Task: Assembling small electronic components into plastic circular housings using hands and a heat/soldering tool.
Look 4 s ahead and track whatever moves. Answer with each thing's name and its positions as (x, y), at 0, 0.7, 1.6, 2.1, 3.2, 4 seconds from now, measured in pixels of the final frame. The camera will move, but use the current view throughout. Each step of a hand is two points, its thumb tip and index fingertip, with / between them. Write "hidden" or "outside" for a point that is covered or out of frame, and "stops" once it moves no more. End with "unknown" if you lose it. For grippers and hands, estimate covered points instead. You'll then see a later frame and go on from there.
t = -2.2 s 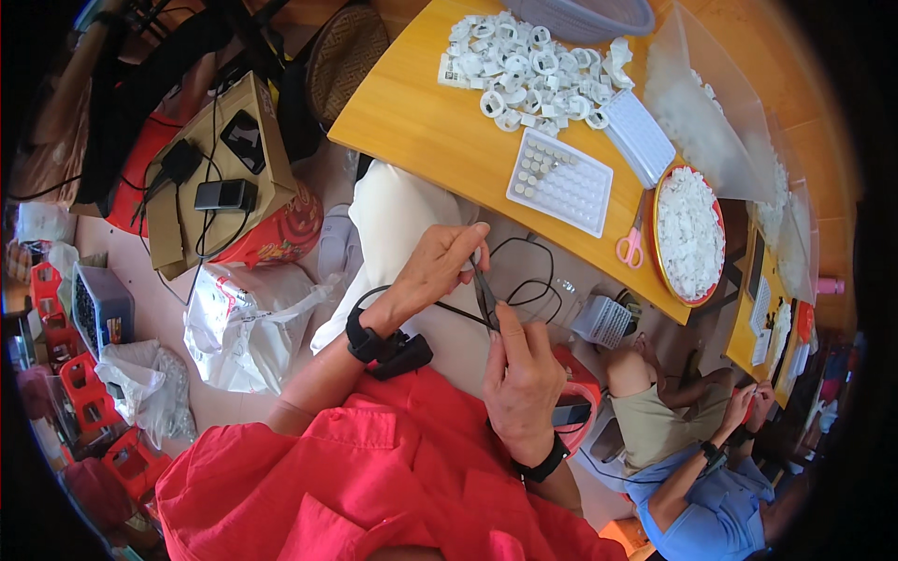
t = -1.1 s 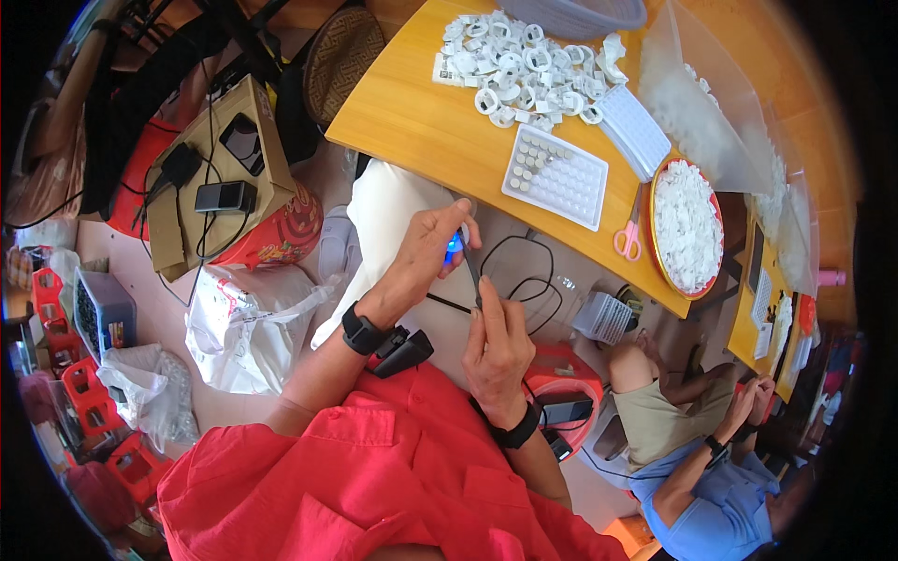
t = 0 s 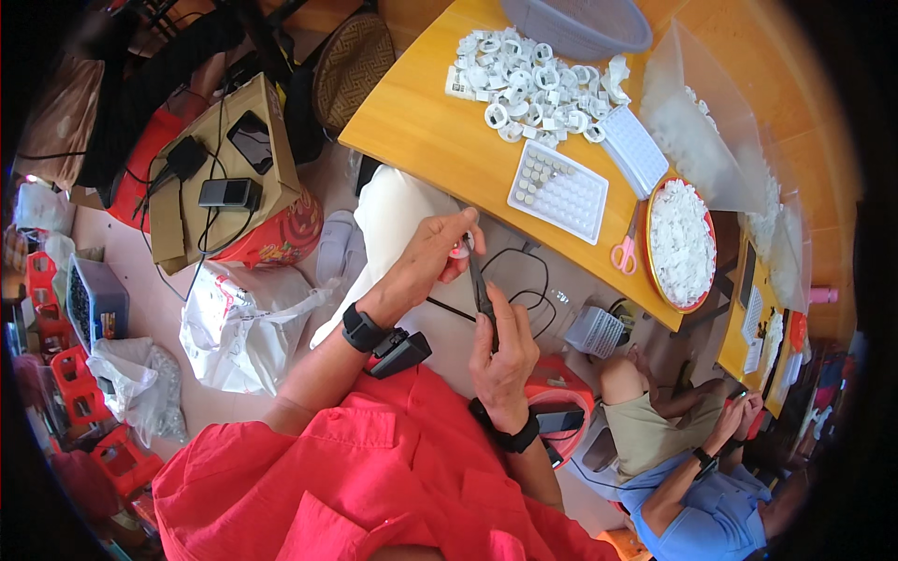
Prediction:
white plastic ring housing with flashing LED: (460, 247) (468, 257) (465, 256) (470, 249) (437, 246) (447, 251)
black-handled pointed metal tool: (481, 290) (494, 250) (491, 254) (608, 246) (550, 297) (529, 314)
left hand: (468, 208)/(478, 252) (465, 206)/(481, 258) (467, 226)/(483, 256) (459, 229)/(494, 235) (407, 244)/(451, 218) (426, 243)/(460, 226)
right hand: (486, 316)/(494, 286) (482, 258)/(496, 240) (486, 260)/(495, 247) (603, 253)/(615, 248) (555, 316)/(560, 284) (531, 329)/(535, 291)

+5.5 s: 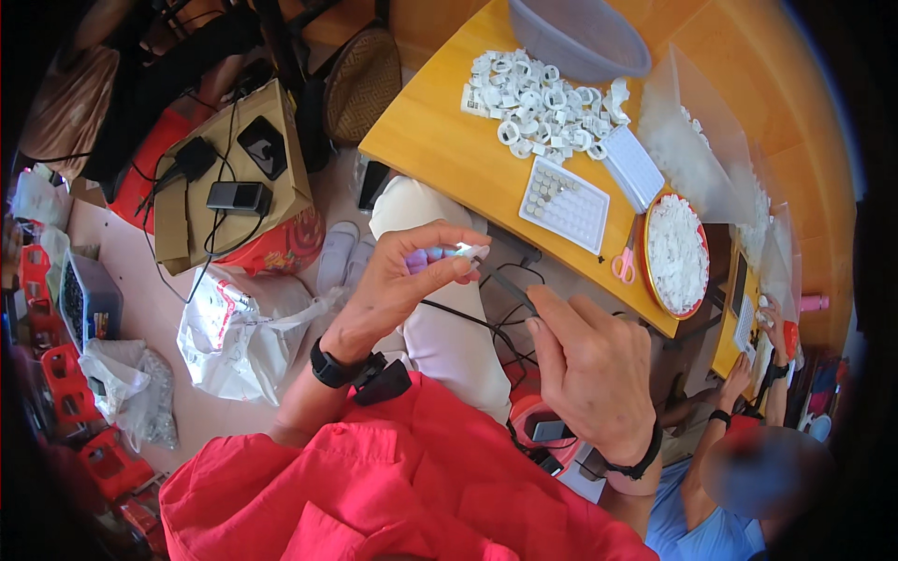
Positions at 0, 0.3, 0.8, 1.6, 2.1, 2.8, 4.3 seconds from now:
black-handled pointed metal tool: (519, 293) (506, 291) (518, 291) (522, 290) (506, 280) (531, 295) (516, 286)
left hand: (470, 267)/(486, 242) (468, 257)/(478, 239) (468, 245)/(482, 236) (467, 245)/(489, 237) (478, 253)/(490, 242) (460, 234)/(486, 232) (467, 244)/(487, 232)
right hand: (543, 328)/(547, 307) (521, 330)/(529, 309) (532, 312)/(537, 298) (539, 318)/(544, 294) (527, 333)/(534, 298) (546, 333)/(554, 302) (532, 325)/(537, 290)

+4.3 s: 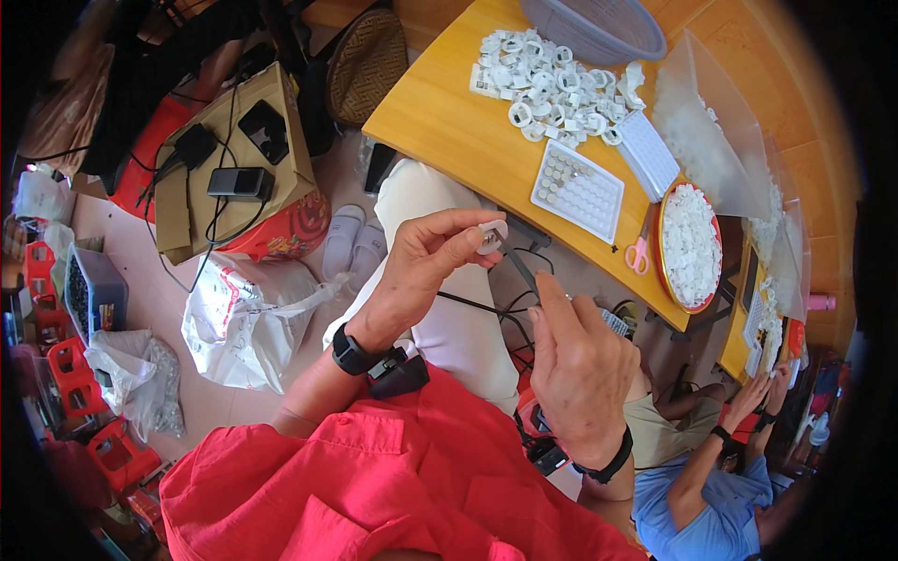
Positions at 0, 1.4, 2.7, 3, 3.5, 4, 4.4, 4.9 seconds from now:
white plastic ring housing with flashing LED: (490, 237) (496, 249) (501, 250) (498, 256) (489, 249) (494, 248) (489, 243) (496, 250)
left hand: (476, 231)/(497, 218) (483, 243)/(506, 232) (492, 245)/(510, 234) (495, 255)/(509, 242) (487, 246)/(497, 237) (486, 241)/(502, 234) (477, 234)/(496, 229) (497, 247)/(507, 236)
right hand: (543, 318)/(550, 281) (558, 328)/(559, 297) (560, 321)/(562, 297) (572, 327)/(575, 322) (555, 320)/(558, 313) (559, 304)/(560, 296) (556, 297)/(550, 287) (553, 317)/(556, 306)

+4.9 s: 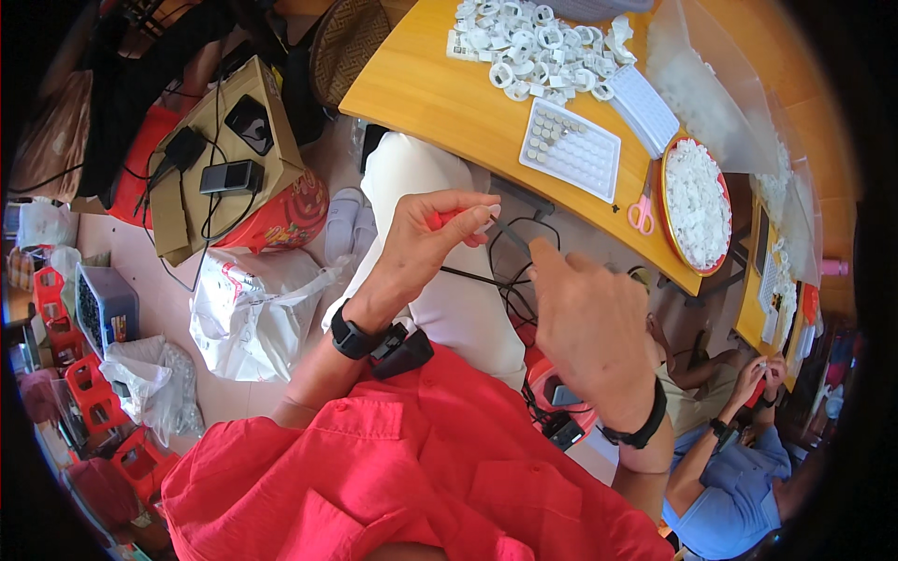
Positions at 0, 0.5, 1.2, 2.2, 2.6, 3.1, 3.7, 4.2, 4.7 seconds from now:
white plastic ring housing with flashing LED: (485, 217) (473, 209) (465, 206) (485, 214) (485, 216) (490, 217) (490, 219) (491, 237) (494, 244)
black-handled pointed metal tool: (521, 245) (555, 266) (569, 276) (638, 170) (628, 158) stops
tiny black component: (615, 208) (615, 208) (615, 208) (615, 208) (606, 212) (593, 219) (575, 228) (529, 222) (507, 230)
left hand: (485, 214)/(497, 202) (463, 202)/(480, 194) (447, 194)/(469, 187) (470, 200)/(488, 197) (471, 205)/(489, 199) (476, 208)/(495, 204) (475, 207)/(496, 205) (477, 217)/(502, 214) (488, 224)/(504, 227)
right hand: (550, 285)/(553, 273) (580, 293)/(580, 270) (575, 303)/(576, 267) (631, 218)/(641, 203) (613, 219)/(619, 209) (619, 219)/(623, 211) (587, 228)/(577, 218) (543, 223)/(543, 210) (519, 237)/(526, 222)

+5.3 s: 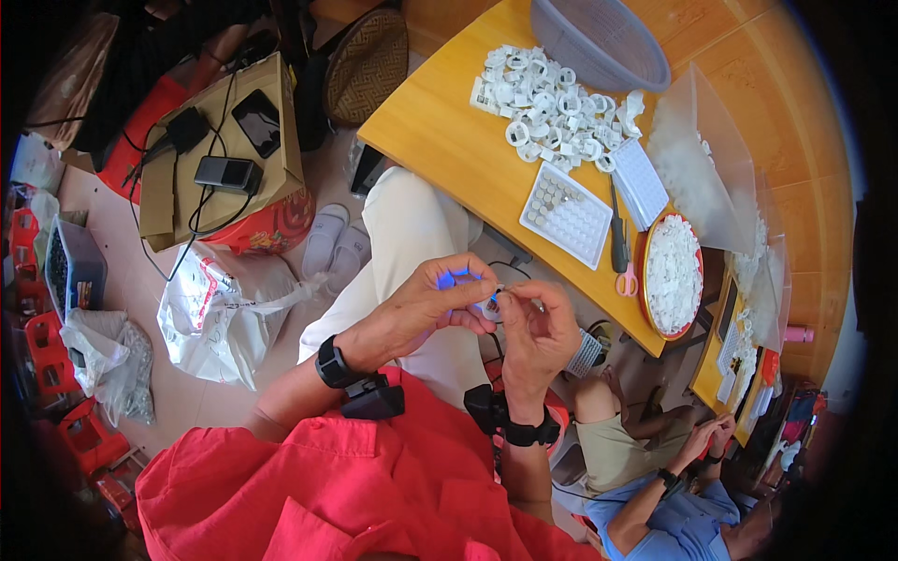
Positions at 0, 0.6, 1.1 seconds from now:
left hand: (488, 284)/(496, 289) (495, 305)/(503, 289) (498, 311)/(504, 294)

